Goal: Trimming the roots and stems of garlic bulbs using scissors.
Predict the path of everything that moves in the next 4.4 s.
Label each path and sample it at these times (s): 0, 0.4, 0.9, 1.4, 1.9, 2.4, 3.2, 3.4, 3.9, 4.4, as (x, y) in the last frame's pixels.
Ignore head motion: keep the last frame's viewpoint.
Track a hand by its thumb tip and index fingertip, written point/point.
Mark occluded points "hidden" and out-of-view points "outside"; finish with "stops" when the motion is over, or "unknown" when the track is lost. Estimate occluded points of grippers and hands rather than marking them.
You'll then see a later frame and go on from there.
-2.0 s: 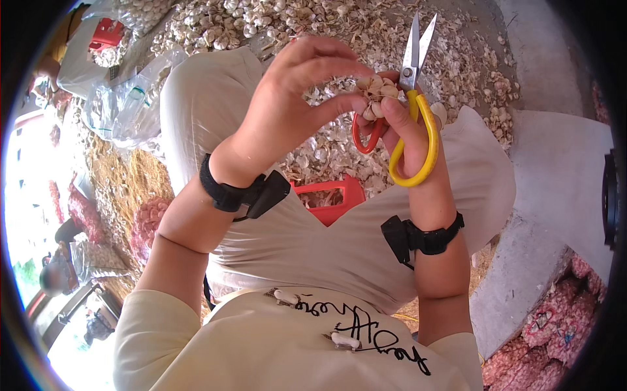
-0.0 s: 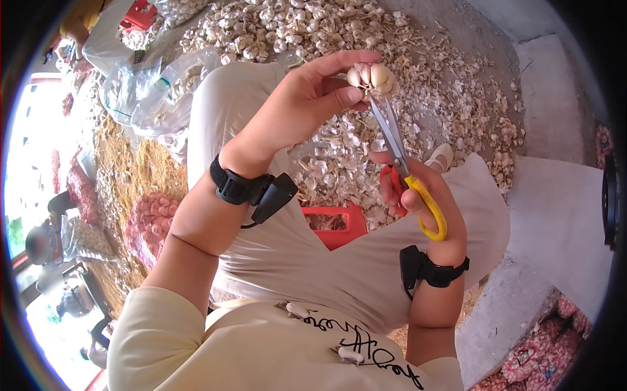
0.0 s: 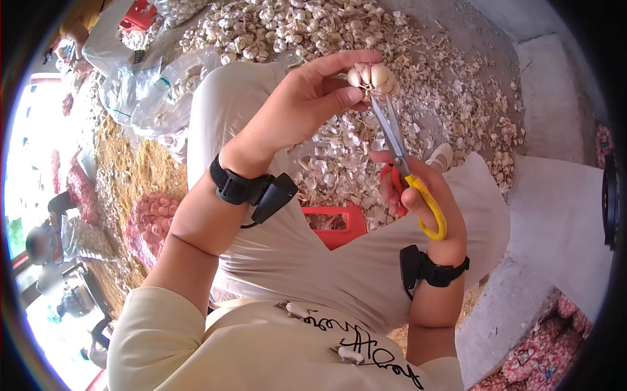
scissors with red and yellow handles: (404, 170) (403, 171) (403, 170) (402, 171) (402, 171) (399, 167) (429, 164) (452, 161) (432, 156) (445, 142)
garlic bulb with exposed cloves: (371, 78) (375, 82) (372, 79) (371, 77) (375, 82) (371, 82) (377, 92) (390, 118) (395, 143) (402, 139)
left hand: (358, 94)/(375, 57) (361, 98)/(380, 62) (361, 96)/(376, 59) (361, 95)/(377, 57) (364, 100)/(381, 62) (360, 100)/(376, 62) (367, 110)/(374, 72) (378, 135)/(392, 102) (388, 157)/(402, 129) (391, 152)/(398, 119)
right hand: (412, 200)/(377, 159) (405, 198)/(377, 160) (408, 200)/(376, 159) (404, 197)/(376, 160) (411, 199)/(374, 163) (393, 188)/(377, 158) (411, 198)/(391, 151) (408, 159)/(433, 126) (409, 152)/(423, 123) (411, 147)/(428, 115)

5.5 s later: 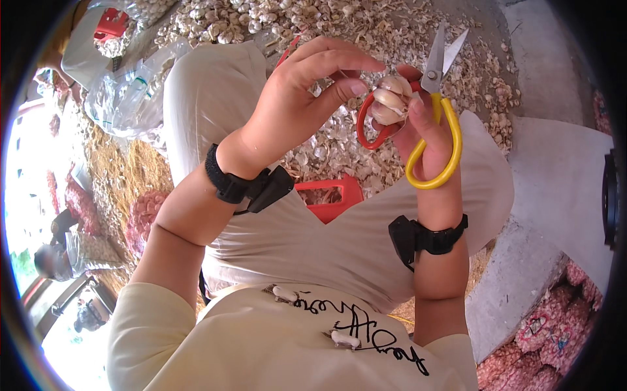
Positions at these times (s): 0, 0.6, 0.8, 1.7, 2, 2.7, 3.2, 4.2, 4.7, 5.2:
scissors with red and yellow handles: (430, 90) (421, 91) (428, 90) (428, 89) (415, 90) (431, 96) (519, 125) (514, 112) (468, 119) (424, 96)
garlic bulb with exposed cloves: (391, 100) (382, 106) (394, 106) (400, 106) (366, 98) hidden hidden hidden hidden hidden
purple-tinged garlic bulb with papery skin: hidden hidden hidden hidden hidden hidden hidden (395, 27) (382, 100) (369, 83)
left hand: (360, 86)/(375, 68) (349, 85)/(354, 78) (352, 80)/(369, 67) (344, 69)/(353, 46) (376, 124)/(388, 73) (157, 78)/(156, 71) (337, 0)/outside (401, 38)/(392, 21) (395, 125)/(390, 67) (369, 104)/(375, 66)
right hand: (419, 100)/(403, 68) (414, 102)/(388, 73) (423, 100)/(397, 74) (428, 97)/(397, 75) (388, 101)/(394, 68) (404, 95)/(409, 76) (521, 119)/(500, 103) (502, 112)/(498, 92) (416, 116)/(450, 78) (381, 103)/(403, 68)

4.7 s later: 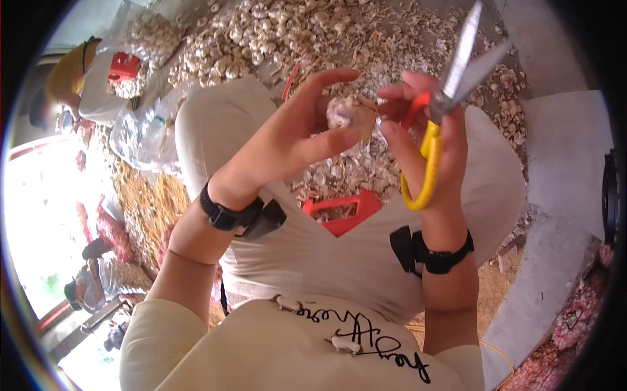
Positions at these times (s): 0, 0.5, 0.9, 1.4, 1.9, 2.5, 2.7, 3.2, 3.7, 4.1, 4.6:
scissors with red and yellow handles: (437, 111) (396, 101) (382, 100) (371, 111) (377, 111) (392, 101) (385, 104) (392, 97) (412, 95) (401, 95) (361, 122)
purple-tinged garlic bulb with papery skin: (350, 114) (342, 101) (338, 101) (336, 108) (338, 109) (345, 110) (343, 111) (342, 110) (348, 127) (315, 90) (310, 95)
left hand: (358, 135)/(357, 81) (341, 120)/(347, 82) (345, 119)/(343, 75) (330, 105)/(343, 83) (320, 100)/(343, 84) (335, 120)/(341, 93) (324, 109)/(330, 101) (349, 126)/(349, 85) (342, 117)/(368, 104) (291, 77)/(329, 73) (272, 68)/(322, 75)
right hand: (385, 122)/(409, 76) (359, 116)/(370, 79) (357, 114)/(361, 79) (355, 119)/(353, 83) (360, 118)/(357, 81) (367, 116)/(368, 76) (360, 119)/(362, 80) (364, 118)/(366, 77) (380, 107)/(385, 69) (376, 111)/(384, 75) (337, 149)/(351, 102)

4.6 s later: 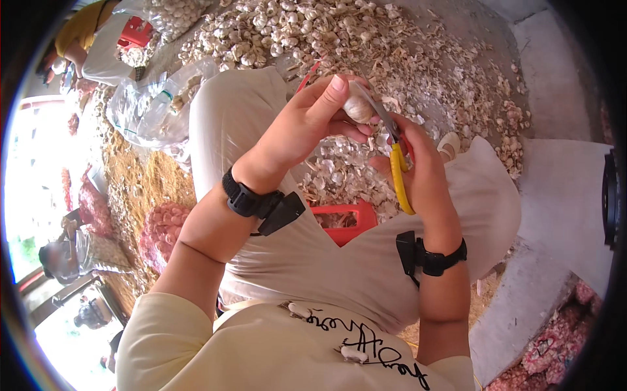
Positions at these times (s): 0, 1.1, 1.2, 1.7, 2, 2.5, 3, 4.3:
scissors with red and yellow handles: (396, 141) (392, 143) (391, 141) (410, 131) (427, 129) (439, 127) (445, 124) (445, 127)
purple-tinged garlic bulb with papery skin: (358, 105) (356, 104) (355, 104) (368, 102) (378, 105) (381, 119) (383, 117) (386, 124)
left hand: (331, 67)/(369, 86) (335, 69)/(369, 100) (337, 72)/(369, 101) (348, 82)/(375, 80) (363, 104)/(381, 76) (381, 137)/(389, 103) (383, 136)/(386, 97) (383, 142)/(389, 100)
right hand: (367, 162)/(388, 118) (366, 164)/(380, 126) (367, 164)/(379, 125) (381, 148)/(389, 119) (400, 136)/(405, 103) (394, 136)/(422, 100) (409, 136)/(425, 103) (404, 134)/(428, 103)

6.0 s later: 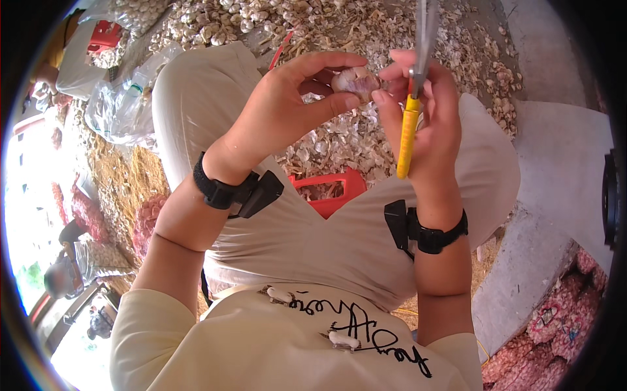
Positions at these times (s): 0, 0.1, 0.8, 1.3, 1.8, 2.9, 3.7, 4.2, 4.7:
scissors with red and yellow handles: (415, 90) (408, 86) (439, 72) (415, 78) (424, 77) (412, 83) (409, 88) (413, 95) (346, 135)
purple-tinged garlic bulb with papery skin: (356, 85) (354, 87) (358, 85) (355, 84) (358, 85) (356, 84) (358, 90) (325, 50) (304, 29)
left hand: (349, 104)/(356, 66) (350, 105)/(357, 64) (347, 101)/(358, 59) (348, 101)/(353, 59) (352, 98)/(354, 59) (351, 101)/(353, 58) (352, 107)/(353, 60) (333, 75)/(332, 21) (306, 56)/(299, 4)
right hand: (379, 91)/(398, 57) (380, 91)/(392, 56) (402, 81)/(419, 49) (377, 94)/(390, 55) (380, 91)/(401, 52) (374, 95)/(394, 54) (377, 98)/(388, 64) (451, 130)/(369, 88) (395, 159)/(309, 146)

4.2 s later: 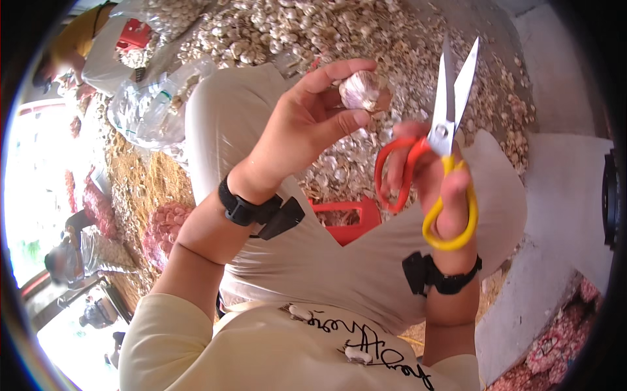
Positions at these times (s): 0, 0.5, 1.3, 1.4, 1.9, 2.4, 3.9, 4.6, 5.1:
scissors with red and yellow handles: (439, 144) (379, 174) (384, 171) (385, 170) (406, 158) (418, 155) (425, 148) (412, 164) (404, 174)
purple-tinged garlic bulb with papery skin: (364, 92) (347, 69) (349, 72) (352, 73) (361, 86) (353, 81) (364, 95) (340, 77) (334, 80)
left hand: (370, 117)/(372, 64) (347, 95)/(344, 43) (352, 96)/(346, 47) (354, 97)/(349, 49) (357, 109)/(364, 64) (348, 101)/(355, 50) (368, 119)/(367, 73) (314, 68)/(341, 41) (308, 62)/(344, 43)
right hand: (469, 178)/(400, 132) (420, 200)/(341, 179) unknown

